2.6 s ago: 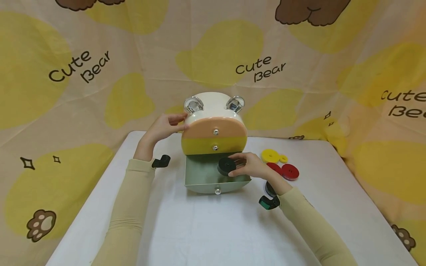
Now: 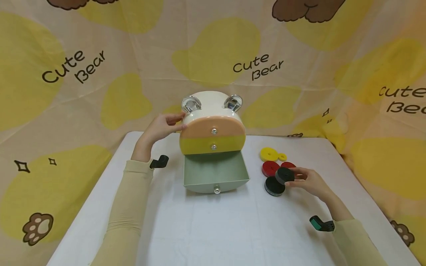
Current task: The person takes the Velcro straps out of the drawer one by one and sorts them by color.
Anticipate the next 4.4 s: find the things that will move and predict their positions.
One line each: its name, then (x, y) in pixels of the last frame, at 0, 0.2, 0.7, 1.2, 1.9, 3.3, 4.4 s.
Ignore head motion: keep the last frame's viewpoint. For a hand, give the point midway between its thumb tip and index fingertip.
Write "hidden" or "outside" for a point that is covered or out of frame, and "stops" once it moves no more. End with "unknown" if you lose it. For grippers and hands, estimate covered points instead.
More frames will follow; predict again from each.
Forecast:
black Velcro strap roll: (285, 176) (288, 178) (295, 185) (294, 186) (292, 186) hidden (293, 186)
right hand: (285, 176) (289, 179) (295, 185) (293, 187) (292, 186) (266, 177) (227, 195)

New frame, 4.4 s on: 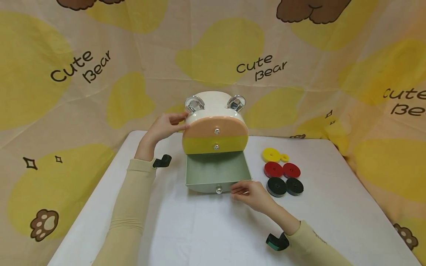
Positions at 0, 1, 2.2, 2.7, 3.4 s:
green drawer with silver knob: (218, 177) (218, 175) (216, 165) (215, 162) (214, 160)
right hand: (229, 194) (216, 193) (214, 173) (213, 168) (212, 166)

